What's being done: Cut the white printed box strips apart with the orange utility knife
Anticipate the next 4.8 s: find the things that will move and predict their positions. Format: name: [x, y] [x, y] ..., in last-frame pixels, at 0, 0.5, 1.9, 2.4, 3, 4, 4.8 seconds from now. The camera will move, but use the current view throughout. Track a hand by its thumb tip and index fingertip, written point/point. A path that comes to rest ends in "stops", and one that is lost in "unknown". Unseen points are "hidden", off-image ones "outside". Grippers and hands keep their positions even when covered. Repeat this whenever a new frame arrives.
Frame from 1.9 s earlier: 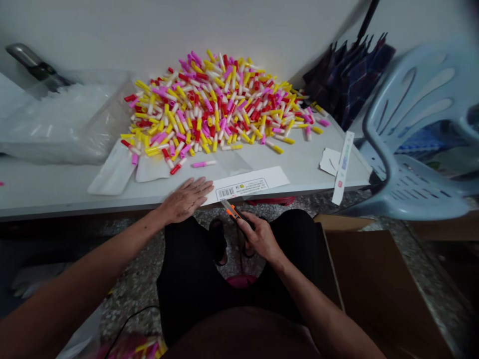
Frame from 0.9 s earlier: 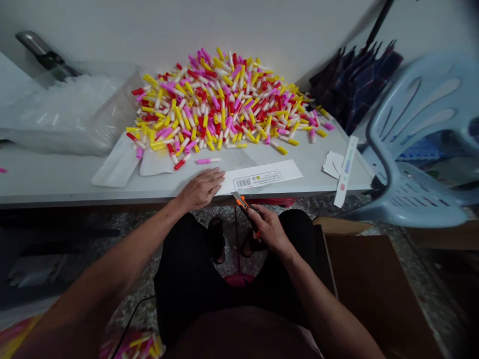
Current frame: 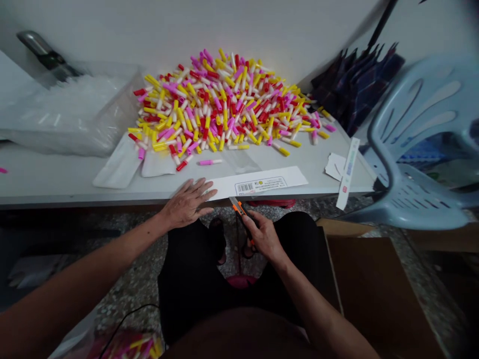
orange and black utility knife: [242, 213] [233, 211] [223, 215] [222, 216] [217, 215] hidden [327, 173]
flattened white printed box with barcode: [247, 185] [246, 183] [244, 181] [244, 183] [243, 183] [205, 173] [237, 240]
left hand: [212, 210]/[217, 191] [212, 214]/[217, 190] [201, 207]/[210, 193] [193, 212]/[210, 193] [187, 215]/[209, 192] [155, 212]/[161, 201] [194, 290]/[211, 267]
right hand: [242, 214]/[240, 212] [236, 216]/[233, 213] [225, 215]/[222, 216] [223, 216]/[221, 213] [221, 216]/[217, 216] unknown

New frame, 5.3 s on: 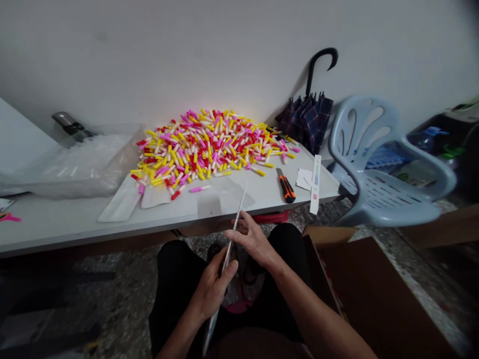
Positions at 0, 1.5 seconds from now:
flattened white printed box with barcode: [228, 254] [218, 249]
left hand: [232, 260]/[234, 251] [206, 248]/[209, 246]
right hand: [228, 231]/[232, 210] [243, 218]/[247, 203]

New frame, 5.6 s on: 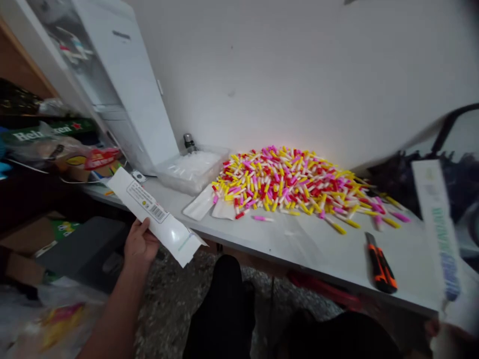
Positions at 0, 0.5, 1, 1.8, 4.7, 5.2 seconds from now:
flattened white printed box with barcode: [153, 212] [160, 205] [165, 199] [165, 199] [161, 179] [195, 246]
narrow printed strip with white cardboard scrap: hidden hidden [240, 275] [246, 315] hidden hidden

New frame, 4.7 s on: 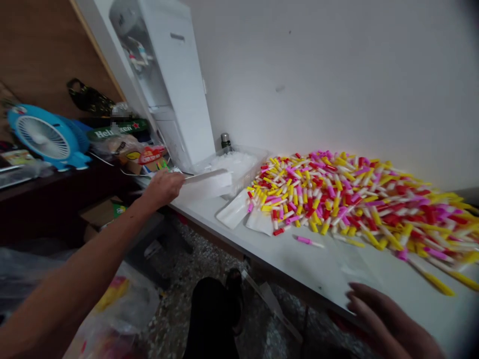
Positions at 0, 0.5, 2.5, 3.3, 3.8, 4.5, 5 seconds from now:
flattened white printed box with barcode: [201, 183] [242, 288] hidden [267, 288] [262, 291] [257, 286] [259, 287]
clear plastic sleeve: [352, 264] [352, 264] [348, 274] [323, 340] [298, 333] [296, 332] [294, 331]
left hand: [180, 182]/[180, 183] [235, 240]/[231, 240] unknown
right hand: [337, 298]/[331, 281] [275, 276]/[267, 249] [353, 295]/[380, 283] outside outside outside outside

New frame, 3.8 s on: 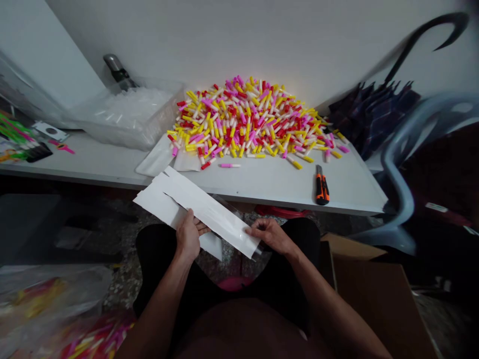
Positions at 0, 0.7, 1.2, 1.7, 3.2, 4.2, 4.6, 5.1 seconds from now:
flattened white printed box with barcode: [195, 211] [189, 209] [192, 210] [202, 208] [218, 209] [293, 213] [260, 210] [242, 224]
clear plastic sleeve: [228, 225] [227, 226] [226, 226] [232, 238] [223, 248] [286, 253] [259, 255] [249, 266]
left hand: [195, 207]/[201, 210] [204, 212]/[197, 210] [205, 212]/[200, 209] [215, 215]/[211, 209] [216, 218]/[220, 218] [164, 131]/[161, 133] [238, 217]/[239, 203] [240, 231]/[238, 218]
right hand: [246, 229]/[254, 236] [252, 226]/[251, 236] [249, 234]/[251, 237] [239, 224]/[235, 232] [232, 210]/[227, 217] [305, 204]/[300, 207] [275, 201]/[270, 210] [260, 224]/[262, 208]

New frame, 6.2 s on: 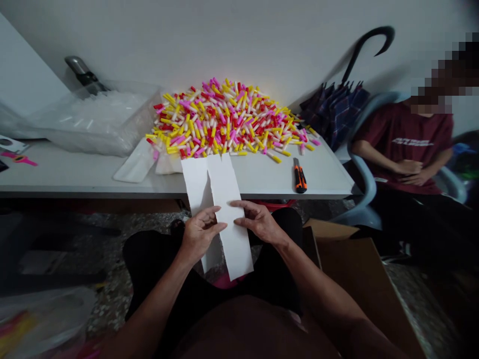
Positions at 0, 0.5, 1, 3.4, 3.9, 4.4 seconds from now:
flattened white printed box with barcode: [221, 209] [204, 186] [218, 226] [221, 172] [227, 183] [223, 164]
clear plastic sleeve: [237, 247] [231, 227] hidden hidden hidden hidden
left hand: [227, 223]/[221, 208] [221, 221]/[212, 217] unknown
right hand: [235, 222]/[230, 205] [236, 216]/[233, 207] [245, 205]/[235, 198] [243, 183]/[252, 190] [252, 186]/[248, 189] [246, 175]/[251, 185]

